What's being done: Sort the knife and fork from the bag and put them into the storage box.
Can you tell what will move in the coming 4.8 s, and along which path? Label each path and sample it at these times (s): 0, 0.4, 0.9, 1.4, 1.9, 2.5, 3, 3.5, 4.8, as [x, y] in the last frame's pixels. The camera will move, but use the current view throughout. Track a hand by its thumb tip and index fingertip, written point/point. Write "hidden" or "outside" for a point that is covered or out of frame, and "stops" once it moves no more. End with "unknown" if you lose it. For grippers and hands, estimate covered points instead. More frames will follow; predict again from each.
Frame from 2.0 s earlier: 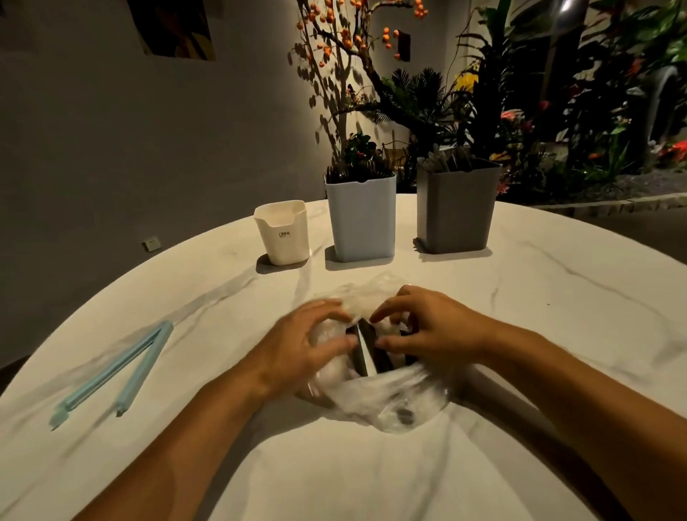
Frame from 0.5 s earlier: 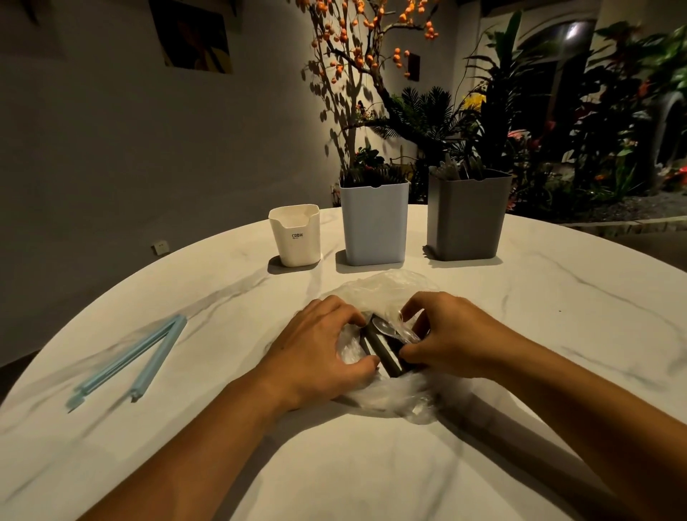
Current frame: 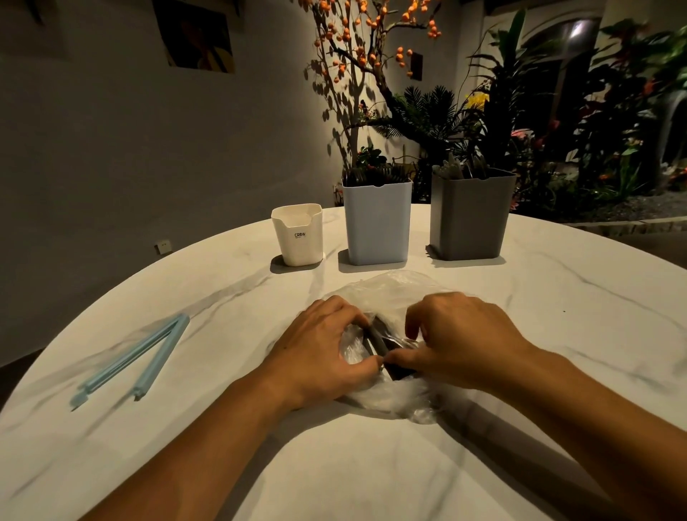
translucent plastic bag: [384, 354] [389, 356] [393, 357] [397, 355] [401, 356] [403, 364] stops
dark plastic knife: [391, 338] [390, 341] [394, 342] [391, 335] [390, 334] [409, 351] [393, 317] [371, 287] [351, 278]
left hand: [386, 357]/[374, 323] [384, 358]/[373, 323] [385, 357]/[374, 321] [385, 357]/[371, 318] [383, 357]/[368, 314] [424, 384]/[388, 337] [398, 338]/[386, 293] [387, 288]/[379, 279] [337, 273]/[340, 266]
right hand: [376, 346]/[396, 325] [380, 348]/[387, 327] [382, 360]/[400, 336] [390, 355]/[402, 340] [398, 358]/[399, 335] [389, 330]/[385, 317] [394, 315]/[390, 308] [423, 262]/[397, 299] [414, 276]/[406, 270]

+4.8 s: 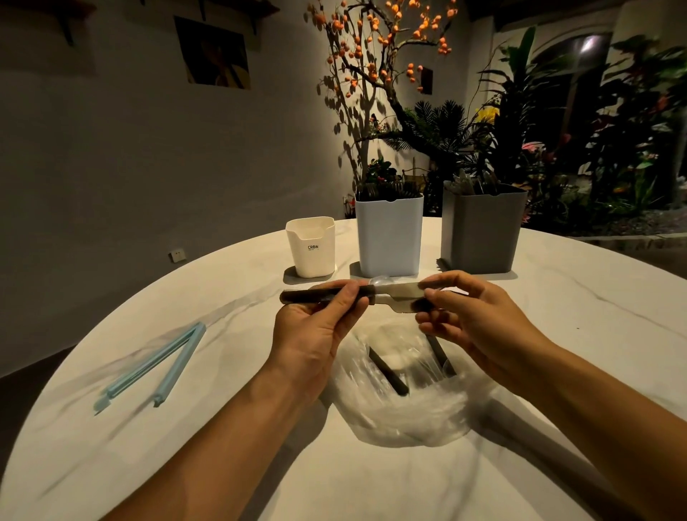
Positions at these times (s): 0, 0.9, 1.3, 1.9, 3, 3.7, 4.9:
dark plastic knife: [365, 292] [373, 302] [373, 297] [419, 240] [509, 126] hidden hidden
small clear plastic spoon: [378, 284] [370, 302] [372, 293] [404, 259] [432, 202] [386, 195] hidden
left hand: [352, 287]/[354, 279] [380, 320]/[363, 293] [368, 297]/[365, 289] [415, 271]/[426, 276] [425, 216]/[434, 209] [384, 213]/[388, 204] [309, 255]/[312, 240]
right hand: [427, 291]/[419, 284] [431, 279]/[424, 276] [421, 281]/[409, 265] [439, 205]/[440, 175] [527, 88]/[535, 58] [388, 187]/[384, 178] [335, 216]/[320, 213]

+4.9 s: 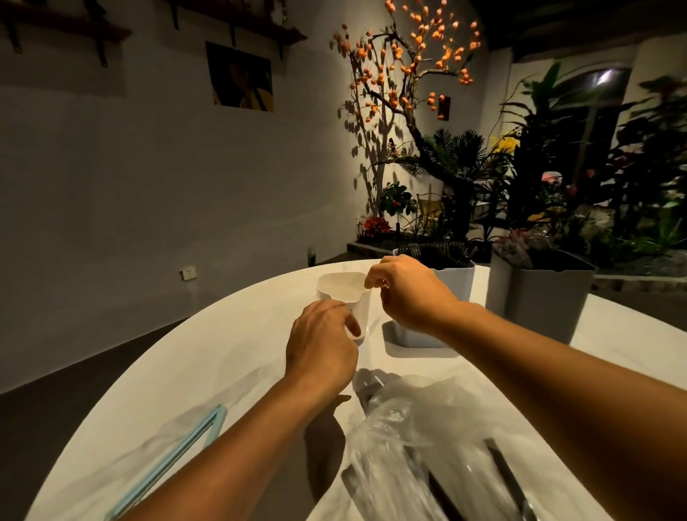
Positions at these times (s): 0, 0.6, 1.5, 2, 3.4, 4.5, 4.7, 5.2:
translucent plastic bag: [440, 457] [440, 457] [418, 426] [421, 428] [437, 452] [466, 512] stops
dark plastic fork: [509, 478] [509, 478] [486, 469] [477, 448] [467, 454] [466, 445] [452, 451] [433, 409]
left hand: [350, 333]/[353, 315] [472, 448]/[472, 436] outside/[476, 453] outside/[457, 411] outside/[449, 398] [492, 474]/[470, 413] [492, 474]/[471, 421] [451, 416]/[458, 412]
right hand: [380, 288]/[362, 282] [486, 461]/[484, 458] [471, 466]/[485, 446] [458, 472]/[484, 440] [462, 494]/[471, 460] [458, 474]/[452, 430] [465, 489]/[451, 443] [515, 439]/[487, 421]

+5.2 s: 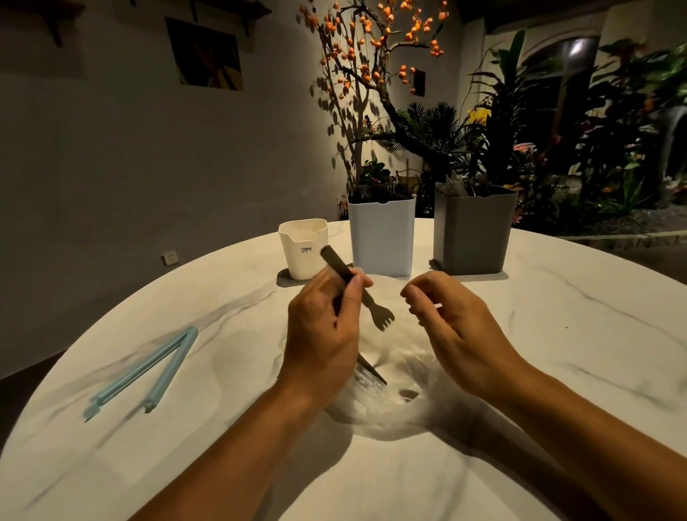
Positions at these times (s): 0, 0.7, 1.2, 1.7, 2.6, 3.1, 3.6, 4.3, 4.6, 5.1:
dark plastic fork: [357, 288] [360, 290] [367, 290] [389, 292] [383, 301] [394, 281] [401, 219] [367, 184] hidden hidden
small clear plastic spoon: hidden [335, 304] [342, 310] [354, 312] [376, 316] [369, 273] [341, 226] [326, 211] [315, 213] [310, 184]
left hand: [361, 277]/[372, 281] [366, 286]/[381, 300] [383, 295]/[385, 283] [377, 301]/[347, 248] [420, 313]/[404, 312] [384, 276]/[398, 291] [342, 230]/[359, 246] [324, 209]/[334, 227] [307, 214]/[323, 230] [293, 229]/[288, 218]
right hand: [412, 292]/[400, 293] [384, 310]/[381, 284] [388, 304]/[382, 297] [403, 299]/[405, 291] [413, 271]/[405, 251] [406, 256]/[415, 228] [425, 166]/[428, 144] [376, 180]/[374, 179] [315, 205]/[311, 203] [313, 170]/[312, 161]

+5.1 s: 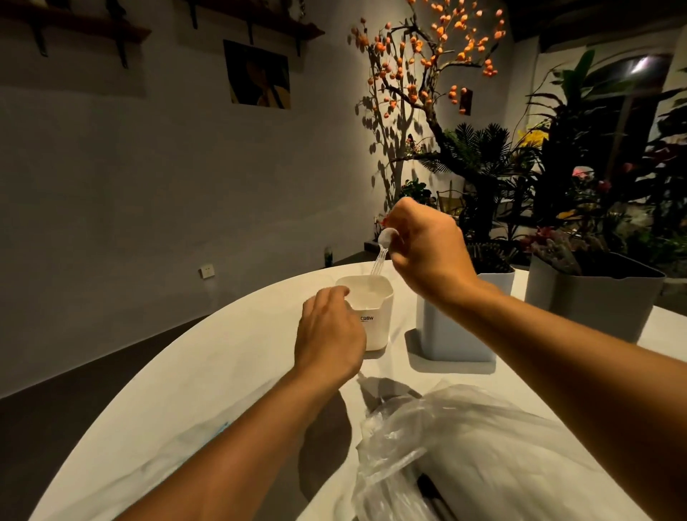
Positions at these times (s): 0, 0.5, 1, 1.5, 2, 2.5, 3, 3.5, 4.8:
translucent plastic bag: [472, 462] [472, 462] [472, 462] [472, 462] [451, 453] [442, 463] [448, 465] [443, 459] [457, 483]
dark plastic knives: [434, 497] [434, 497] [434, 497] [434, 497] [442, 482] [453, 462] [454, 464] [442, 454] [418, 398]
left hand: [357, 305]/[348, 286] [353, 329]/[342, 288] [409, 314]/[415, 298] [471, 514]/[462, 459] outside/[456, 436] [470, 515]/outside outside/[463, 461] outside/[440, 448] [383, 417]/[385, 410]
right hand: [388, 235]/[388, 224] [370, 285]/[358, 274] [432, 297]/[425, 304] outside/[464, 508] outside/[452, 520] outside/[484, 509] outside/[494, 508] outside/[496, 487] [550, 470]/[540, 463]

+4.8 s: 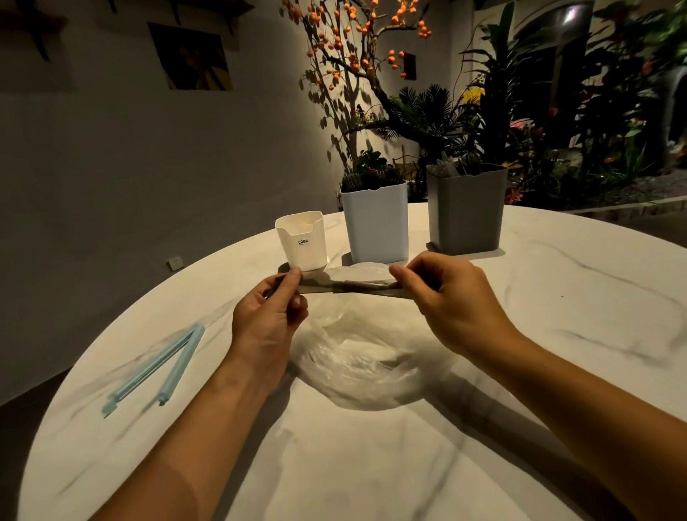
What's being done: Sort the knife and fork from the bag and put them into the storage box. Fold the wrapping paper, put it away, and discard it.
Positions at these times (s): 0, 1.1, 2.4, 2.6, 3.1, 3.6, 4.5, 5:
dark plastic knives: [346, 286] [334, 267] [415, 194] [431, 179] [484, 149] [481, 120] [454, 156] hidden
left hand: [297, 270]/[303, 273] [349, 278]/[361, 274] [414, 201]/[430, 228] [434, 180]/[448, 205] [472, 176]/[465, 172] [455, 200]/[439, 160] [411, 201]/[418, 165] [390, 296]/[392, 291]
right hand: [393, 269]/[396, 275] [361, 291]/[358, 262] [419, 152]/[411, 110] [443, 127]/[435, 89] [508, 90]/[509, 57] [502, 87]/[507, 48] [462, 164]/[453, 156] [405, 312]/[392, 309]

